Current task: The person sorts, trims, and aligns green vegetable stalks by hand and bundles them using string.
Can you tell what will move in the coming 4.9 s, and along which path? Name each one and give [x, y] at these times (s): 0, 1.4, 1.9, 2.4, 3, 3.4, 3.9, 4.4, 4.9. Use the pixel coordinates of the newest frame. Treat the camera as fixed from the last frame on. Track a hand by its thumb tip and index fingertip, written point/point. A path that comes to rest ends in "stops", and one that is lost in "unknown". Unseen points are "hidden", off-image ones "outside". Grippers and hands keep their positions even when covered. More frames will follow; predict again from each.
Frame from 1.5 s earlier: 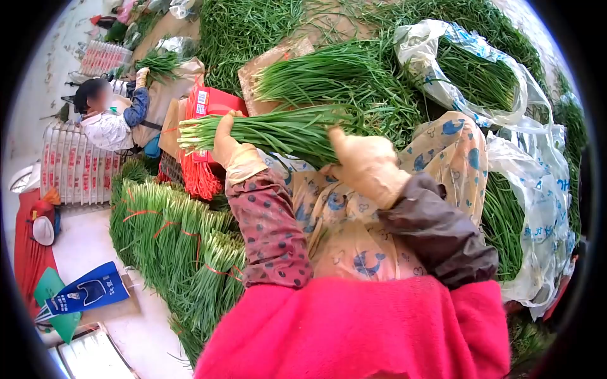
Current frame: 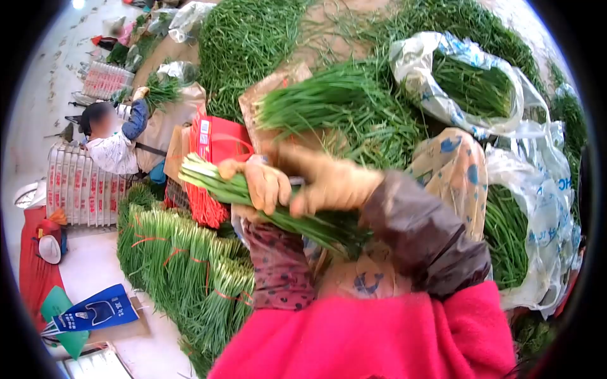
handful of green chives: [266, 199] [328, 42] [291, 117] hidden hidden hidden hidden hidden hidden
stack of aligned green chives: [322, 99] [322, 99] [322, 99] [322, 99] [318, 116] [310, 109] [327, 107] stops
left hand: [248, 217]/[221, 173] [340, 139]/[318, 133] [337, 156]/[335, 155] [289, 127]/[301, 139] [297, 128]/[300, 127] [301, 130]/[302, 127] [300, 127]/[321, 126] [364, 113]/[355, 101] [457, 245]/[463, 227]
right hand: [289, 215]/[268, 151] [349, 57]/[324, 18] [297, 127]/[267, 115] [294, 122]/[280, 108] [269, 113]/[275, 105] [269, 106]/[269, 91] [318, 145]/[318, 126] [509, 226]/[515, 215] [479, 214]/[491, 190]

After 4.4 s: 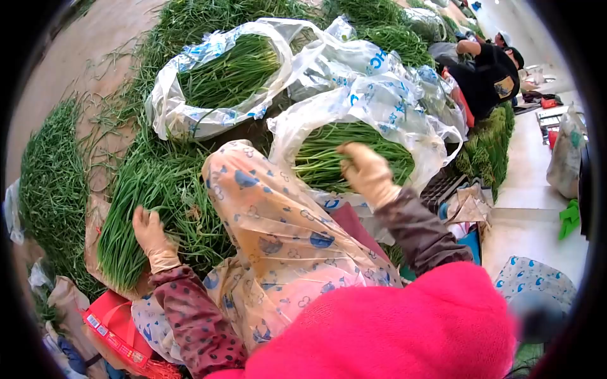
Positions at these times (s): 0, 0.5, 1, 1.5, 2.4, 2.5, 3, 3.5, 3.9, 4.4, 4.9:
handful of green chives: hidden hidden hidden [339, 150] [350, 141] [350, 142] [347, 150] [352, 158] [417, 145] [457, 87] [212, 173]
left hand: [152, 211]/[141, 206] [317, 219]/[309, 200] [319, 210]/[311, 193] [341, 173]/[333, 175] [297, 191]/[297, 189] [309, 189]/[303, 181] [332, 166]/[338, 151] [326, 170]/[321, 145] [313, 180]/[315, 160] [379, 235]/[382, 206] [235, 187]/[235, 142]
right hand: [344, 162]/[342, 147] [314, 171]/[306, 144] [305, 171]/[297, 162] [337, 160]/[335, 135] [355, 139]/[357, 119] [355, 140]/[357, 120] [334, 159]/[337, 133] [348, 167]/[347, 147] [462, 117]/[456, 106] [502, 45]/[490, 38] [304, 121]/[276, 113]

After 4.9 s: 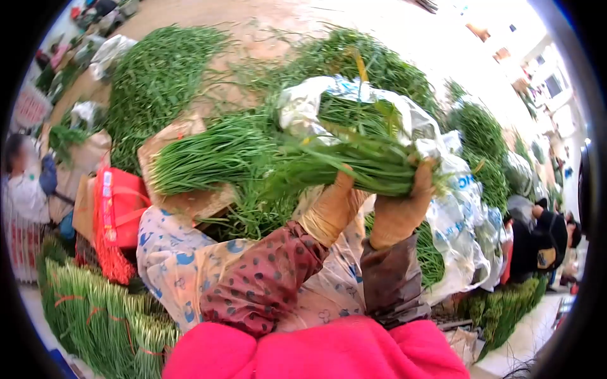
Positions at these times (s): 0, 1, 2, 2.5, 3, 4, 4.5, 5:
handful of green chives: [356, 164] [203, 102] [184, 223] [205, 233] [213, 232] [186, 263] [220, 268] [230, 276]
left hand: [366, 182]/[372, 161] [234, 163]/[228, 149] [195, 224]/[226, 221] [192, 233]/[220, 225] [226, 278]/[233, 262] [207, 305]/[208, 279] [228, 310]/[222, 283] [227, 318]/[228, 296]
right hand: [429, 172]/[418, 159] [196, 151]/[201, 116] [186, 218]/[172, 200] [226, 309]/[211, 302] [236, 210]/[213, 213] [285, 149]/[295, 141] [216, 181]/[209, 184] [309, 105]/[296, 108]

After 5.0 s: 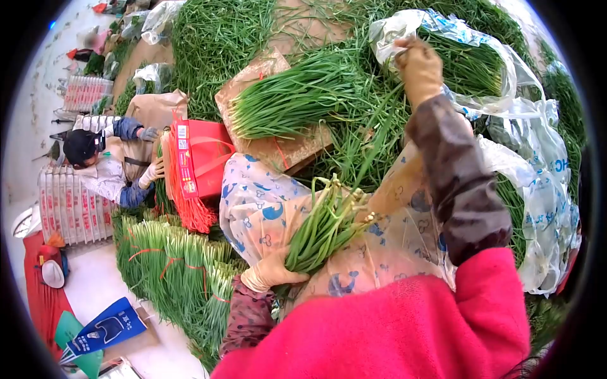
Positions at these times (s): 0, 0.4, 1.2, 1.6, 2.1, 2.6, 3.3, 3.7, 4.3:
handful of green chives: [318, 232] [326, 238] [320, 216] [313, 222] [295, 227] [292, 223] [277, 216] [282, 209] [290, 208]
left hand: [307, 279]/[313, 253] [309, 282]/[315, 255] [308, 261]/[310, 235] [302, 266]/[299, 237] [297, 273]/[299, 243] [292, 271]/[309, 240] [281, 262]/[298, 226] [290, 245]/[300, 215] [301, 247]/[306, 218]
right hand: [413, 41]/[397, 44] [330, 177]/[325, 175] [367, 117]/[369, 113] [369, 159]/[369, 150] [381, 95]/[389, 90] [304, 165]/[302, 174] [395, 72]/[378, 71] [297, 198]/[309, 192] [292, 190]/[310, 184]

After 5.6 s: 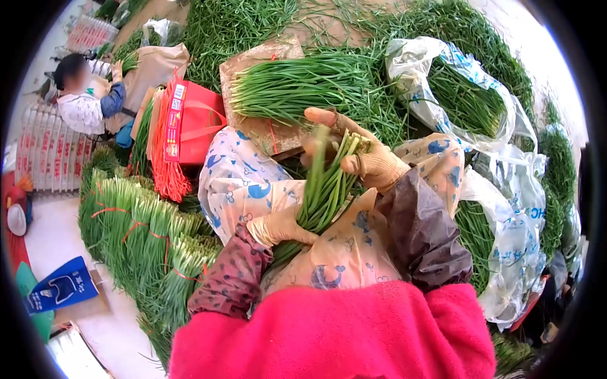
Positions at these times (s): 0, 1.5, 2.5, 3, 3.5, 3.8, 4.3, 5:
handful of green chives: [322, 194] [324, 206] [285, 179] [289, 176] [282, 170] [263, 167] [225, 124] [363, 70]
left hand: [323, 241]/[332, 211] [337, 146]/[379, 139] [285, 113]/[289, 99] [292, 116]/[290, 104] [288, 119]/[286, 105] [247, 109]/[243, 100] [193, 72]/[178, 63] [285, 113]/[279, 100]
right hand: [347, 152]/[317, 121] [316, 106]/[300, 78] [376, 145]/[375, 121] [301, 214]/[303, 205] [335, 203]/[318, 203] [408, 186]/[404, 165] [314, 195]/[311, 168] [352, 86]/[358, 74]

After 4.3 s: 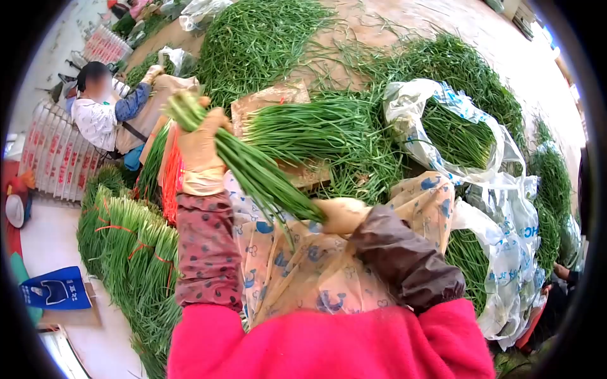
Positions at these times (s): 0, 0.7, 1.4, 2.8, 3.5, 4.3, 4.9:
handful of green chives: [245, 161] [364, 116] [328, 123] [306, 92] [284, 120] hidden hidden
left hand: [221, 111]/[207, 100] [293, 154]/[287, 142] [299, 143]/[295, 138] [284, 134]/[285, 131] [268, 151]/[268, 148] [262, 181]/[273, 164] [247, 115]/[240, 110]
right hand: [318, 229]/[316, 206] [354, 131]/[359, 120] [319, 129]/[321, 120] [314, 108]/[314, 85] [286, 149]/[270, 117] stops

